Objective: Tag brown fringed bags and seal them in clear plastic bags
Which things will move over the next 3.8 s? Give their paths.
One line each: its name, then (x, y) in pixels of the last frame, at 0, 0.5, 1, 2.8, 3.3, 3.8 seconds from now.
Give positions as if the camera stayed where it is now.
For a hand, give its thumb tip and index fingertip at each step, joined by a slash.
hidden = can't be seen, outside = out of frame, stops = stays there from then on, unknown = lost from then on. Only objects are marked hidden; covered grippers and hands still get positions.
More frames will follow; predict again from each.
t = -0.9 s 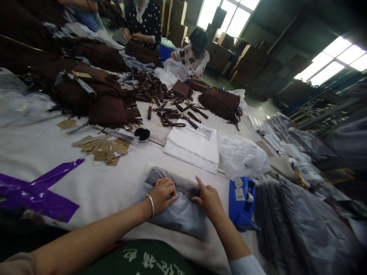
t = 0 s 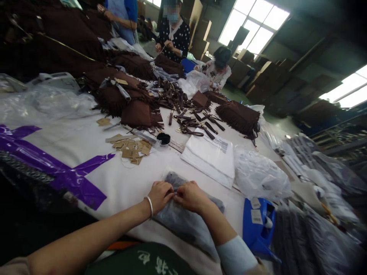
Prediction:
dark bag packed in clear plastic: (187, 216) (186, 216) (183, 214) outside outside outside
right hand: (175, 196)/(179, 200) (183, 197)/(179, 196) (176, 198)/(169, 180) outside/(366, 263) (243, 168)/(244, 165) (236, 179)/(238, 175)

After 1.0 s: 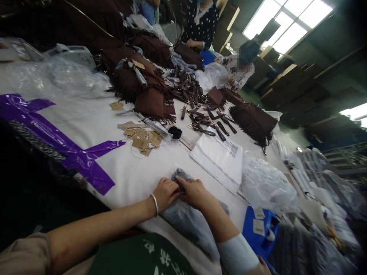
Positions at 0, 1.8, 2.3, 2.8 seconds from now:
dark bag packed in clear plastic: (191, 215) outside outside outside
right hand: (182, 196)/(177, 176) outside (258, 178)/(260, 175) (248, 187)/(250, 184)

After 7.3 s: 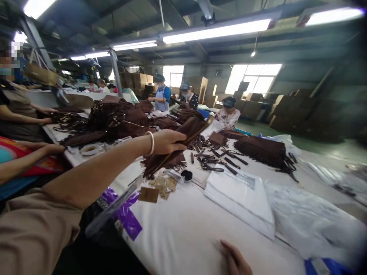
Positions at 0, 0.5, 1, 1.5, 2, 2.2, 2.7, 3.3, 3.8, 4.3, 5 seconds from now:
brown fringed bag with tag: (175, 144) (218, 246) (216, 245) (219, 229) (228, 234) (220, 217) (237, 218) (239, 231) (229, 254) (233, 254) (236, 258)
left hand: (186, 151)/(182, 147) outside (171, 235)/(177, 225) (195, 214)/(194, 202) (182, 212)/(188, 200) (183, 201)/(188, 190) (225, 221)/(227, 223) (193, 208)/(193, 210) (188, 234)/(193, 227) (185, 243)/(186, 237) (196, 243)/(197, 256)

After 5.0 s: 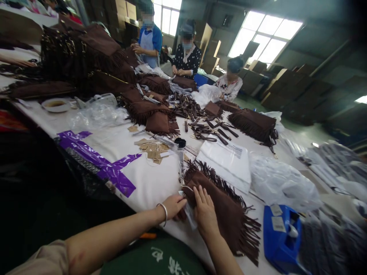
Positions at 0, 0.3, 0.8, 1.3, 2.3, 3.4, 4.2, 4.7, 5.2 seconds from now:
left hand: (188, 200)/(187, 208) (178, 191)/(177, 193) (179, 180)/(179, 181) (185, 173)/(188, 173) (173, 162)/(177, 163) (189, 210)/(183, 218) (189, 183)/(195, 192) (187, 177)/(191, 176) (200, 200)/(207, 191)
right hand: (201, 206)/(196, 188) (188, 206)/(191, 190) (193, 199)/(192, 191) (195, 199)/(193, 190) (196, 198)/(193, 190) (188, 207)/(193, 189) (206, 206)/(198, 189) (203, 219)/(193, 198) (205, 226)/(205, 207)

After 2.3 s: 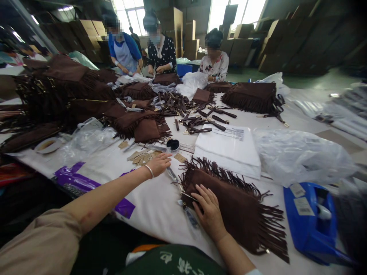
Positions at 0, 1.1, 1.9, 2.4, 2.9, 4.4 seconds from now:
brown fringed bag with tag: (231, 208) (229, 215) (226, 210) (218, 210) (228, 215) (218, 212)
left hand: (166, 169)/(171, 169) (190, 220)/(187, 229) (183, 190)/(193, 198) (183, 182)/(188, 179) (203, 204)/(208, 191) outside
right hand: (196, 203)/(192, 195) (191, 214)/(192, 193) (210, 210)/(195, 193) (209, 225)/(191, 205) (214, 232)/(208, 211) (243, 228)/(235, 209)

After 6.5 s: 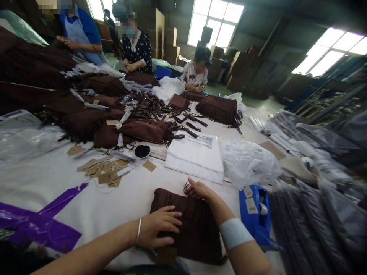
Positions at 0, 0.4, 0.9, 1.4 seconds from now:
brown fringed bag with tag: (186, 225) (180, 227) (183, 229) (179, 228)
left hand: (171, 246)/(183, 238) (178, 213)/(186, 203) (164, 202)/(168, 199) (145, 184)/(149, 183)
right hand: (190, 177)/(187, 192) (198, 228)/(190, 219) (221, 215)/(222, 217) (235, 201)/(228, 195)

